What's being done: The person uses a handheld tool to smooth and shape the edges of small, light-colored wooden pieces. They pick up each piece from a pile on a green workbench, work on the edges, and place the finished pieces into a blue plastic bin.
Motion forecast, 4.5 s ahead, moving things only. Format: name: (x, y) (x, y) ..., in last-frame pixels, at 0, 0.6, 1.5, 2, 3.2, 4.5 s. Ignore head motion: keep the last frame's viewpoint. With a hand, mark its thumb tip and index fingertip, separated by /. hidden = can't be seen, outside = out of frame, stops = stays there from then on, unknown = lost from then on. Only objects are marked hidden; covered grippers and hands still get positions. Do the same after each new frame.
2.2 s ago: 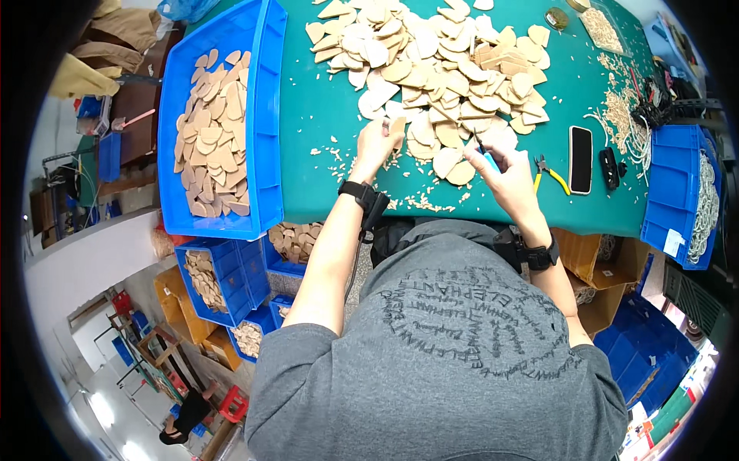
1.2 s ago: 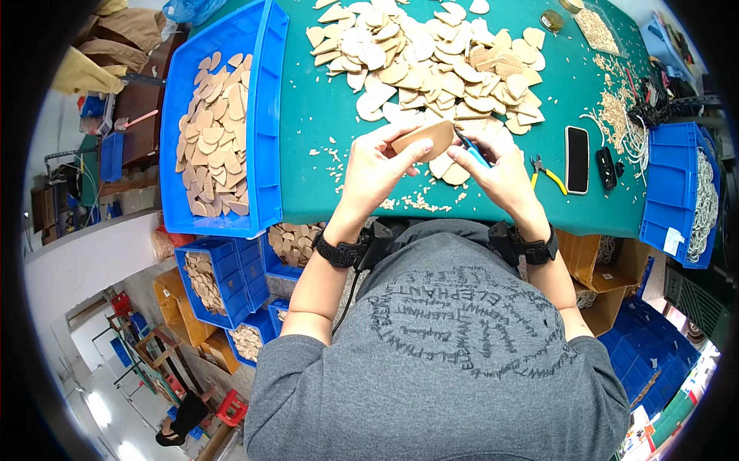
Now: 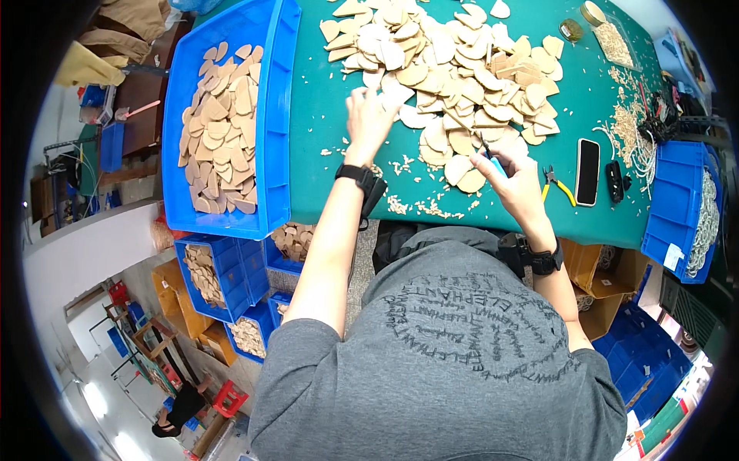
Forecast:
blue-handled cutting pliers: (494, 161) (487, 159) (485, 160) (473, 157) (489, 155) (488, 157)
half-round wooden piece: hidden (426, 132) (436, 143) (423, 141) hidden hidden
half-round wooden piece: hidden hidden hidden hidden (408, 81) (441, 141)
left hand: (394, 107)/(374, 86) (441, 135)/(442, 125) (459, 148)/(457, 138) (445, 145)/(444, 136) (413, 91)/(404, 78) (453, 143)/(450, 121)
right hand: (474, 161)/(481, 157) (465, 161)/(470, 147) (463, 161)/(467, 147) (450, 156)/(458, 153) (468, 154)/(474, 145) (464, 158)/(470, 153)

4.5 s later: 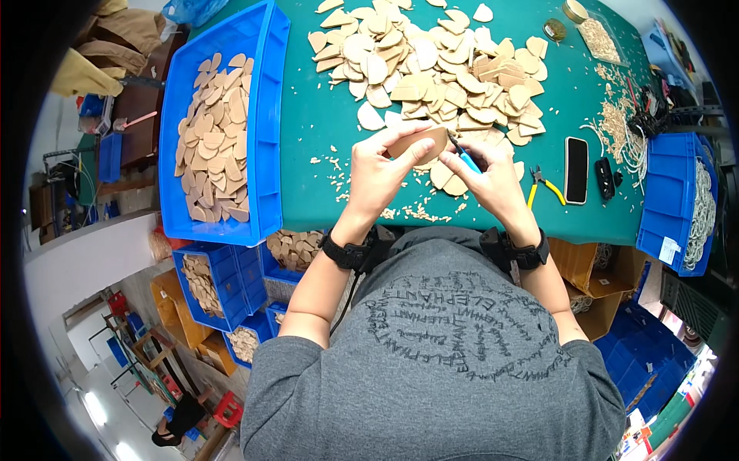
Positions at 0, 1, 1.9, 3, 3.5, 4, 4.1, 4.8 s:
blue-handled cutting pliers: (466, 158) (491, 162) (465, 157) (489, 164) (470, 152) stops
half-round wooden piece: hidden hidden hidden hidden (420, 125) (418, 139) (420, 140) (413, 141)
left hand: (430, 146)/(426, 125) (410, 100)/(409, 77) (437, 149)/(441, 146) (411, 95)/(423, 78) (424, 117)/(417, 110) (425, 135)/(412, 126) (426, 136)/(413, 128) unknown
right hand: (442, 160)/(450, 154) (467, 157)/(473, 157) (443, 163)/(448, 144) (466, 163)/(475, 157) (446, 154)/(457, 141) (445, 156)/(457, 139) (445, 156)/(458, 138) (442, 156)/(452, 136)

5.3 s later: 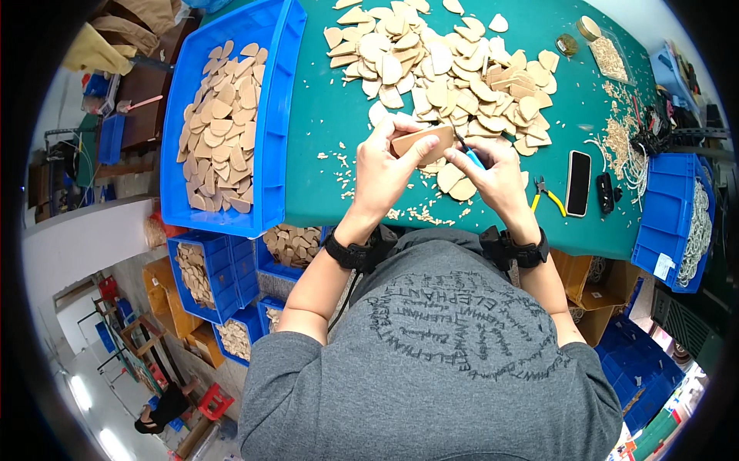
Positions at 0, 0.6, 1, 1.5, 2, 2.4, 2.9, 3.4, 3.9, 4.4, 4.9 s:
blue-handled cutting pliers: (471, 154) (489, 162) (478, 171) (479, 167) (479, 170) (488, 162) (507, 176) (491, 174) (483, 169) (482, 172) (478, 166)
half-round wooden piece: (379, 114) (379, 114) (382, 115) (429, 158) (435, 161) (386, 150) hidden hidden hidden hidden hidden
half-round wooden piece: hidden hidden hidden hidden hidden hidden hidden (445, 125) (438, 157) (437, 158) (426, 157)
left hand: (432, 140)/(418, 133) (362, 110)/(336, 102) (402, 119)/(399, 121) (441, 160)/(438, 138) (449, 163)/(443, 141) (384, 144)/(380, 126) (431, 94)/(416, 77) (450, 125)/(446, 113) (450, 155)/(446, 137) (450, 159)/(444, 140) (437, 155)/(433, 138)
right hand: (448, 157)/(456, 151) (466, 160)/(472, 159) (456, 172)/(464, 168) (454, 171)/(464, 151) (455, 173)/(465, 156) (464, 159)/(468, 156) (484, 174)/(491, 166) (470, 174)/(480, 162) (460, 173)/(467, 157) (460, 175)/(466, 166) (456, 167)/(464, 168)

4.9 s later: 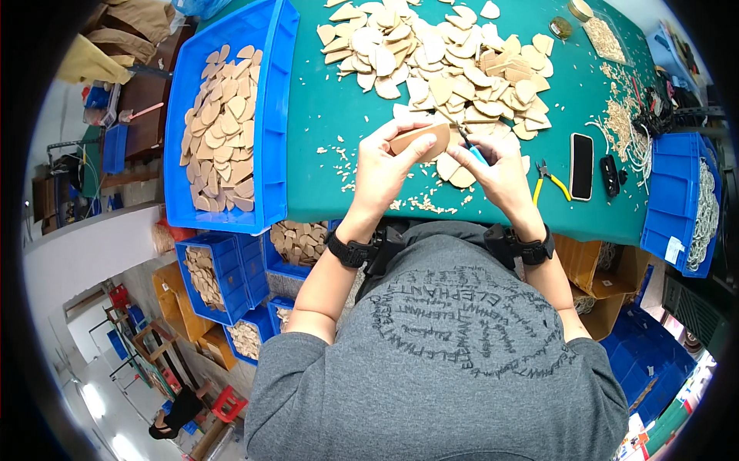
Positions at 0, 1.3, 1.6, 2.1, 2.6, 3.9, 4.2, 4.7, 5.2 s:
blue-handled cutting pliers: (473, 149) (484, 154) (474, 150) (473, 149) (469, 149) (500, 159) (479, 149) stops
half-round wooden piece: hidden (439, 140) (428, 144) (427, 141) (422, 141) hidden hidden hidden hidden
half-round wooden piece: hidden hidden hidden hidden hidden (431, 108) (431, 134) (431, 144) (429, 144)
left hand: (431, 139)/(426, 123) (448, 134)/(448, 130) (438, 140)/(435, 132) (438, 138)/(434, 129) (432, 139)/(428, 128) (409, 87)/(423, 99) (443, 141)/(436, 118) (443, 151)/(439, 129) (438, 151)/(437, 129)
right hand: (451, 150)/(461, 152) (464, 156)/(468, 143) (452, 159)/(458, 143) (450, 156)/(456, 143) (446, 153)/(453, 149) (480, 156)/(485, 153) (458, 154)/(463, 143) (458, 157)/(462, 141) (457, 153)/(463, 147)

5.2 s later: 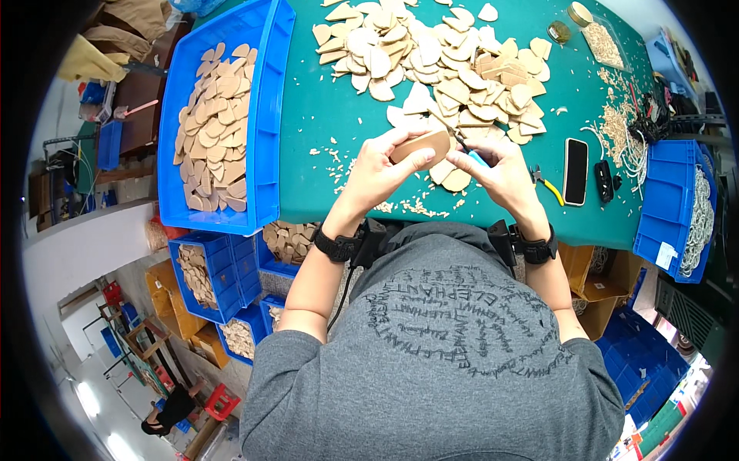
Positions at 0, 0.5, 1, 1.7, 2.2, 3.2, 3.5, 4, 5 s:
blue-handled cutting pliers: (473, 153) (492, 159) (493, 173) (479, 160) (474, 161) (495, 164) (481, 164) (472, 161) (488, 150)
half-round wooden piece: hidden hidden (418, 106) (426, 149) (424, 149) hidden hidden hidden hidden
half-round wooden piece: (398, 118) (398, 118) (398, 118) (398, 118) (398, 118) (399, 121) (417, 142) (425, 157) (314, 133)
left hand: (430, 156)/(430, 134) (321, 92)/(316, 92) (419, 106)/(422, 104) (444, 161)/(442, 130) (441, 159)/(438, 133) (402, 122)/(388, 105) (429, 136)/(433, 134) (442, 158)/(447, 149) (311, 121)/(313, 118)
right hand: (449, 159)/(456, 153) (468, 159)/(475, 157) (473, 172)/(477, 167) (455, 167)/(459, 147) (448, 166)/(456, 148) (471, 160)/(476, 156) (456, 165)/(466, 146) (447, 171)/(456, 144) (461, 153)/(471, 142)

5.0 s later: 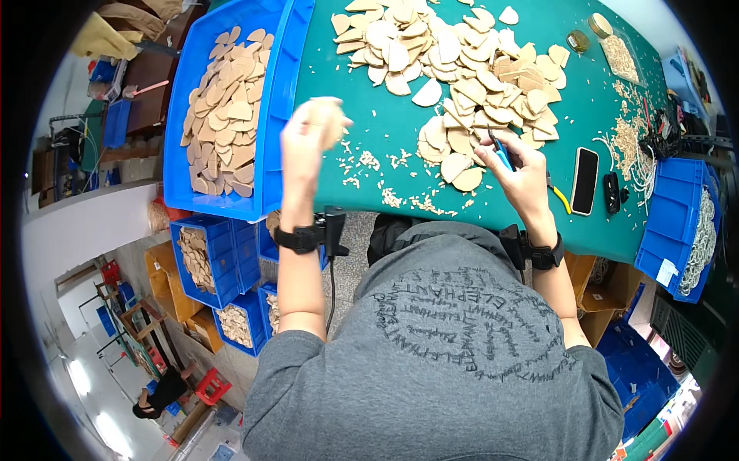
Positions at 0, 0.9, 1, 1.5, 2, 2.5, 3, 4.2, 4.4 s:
blue-handled cutting pliers: (501, 152) (497, 144) (492, 145) (492, 153) (484, 155) (514, 153) (497, 176) (489, 162) (487, 162)
half-round wooden piece: (427, 93) (450, 135) (449, 138) (447, 145) (432, 150) hidden hidden hidden hidden
half-round wooden piece: hidden hidden hidden hidden hidden hidden (430, 131) (441, 155) (439, 155)
left hand: (325, 111)/(327, 108) (463, 134)/(469, 130) (462, 141)/(467, 134) (462, 150)/(465, 137) (445, 151)/(452, 142) (282, 106)/(281, 112) (432, 133)/(425, 131) (454, 153)/(451, 141) (452, 154)/(450, 141)
right hand: (475, 153)/(484, 143) (475, 147)/(486, 125) (469, 150)/(480, 125) (464, 160)/(476, 136) (457, 162)/(467, 147) (494, 153)/(497, 145) (476, 177)/(485, 166) (466, 169)/(474, 145) (465, 171)/(472, 146)

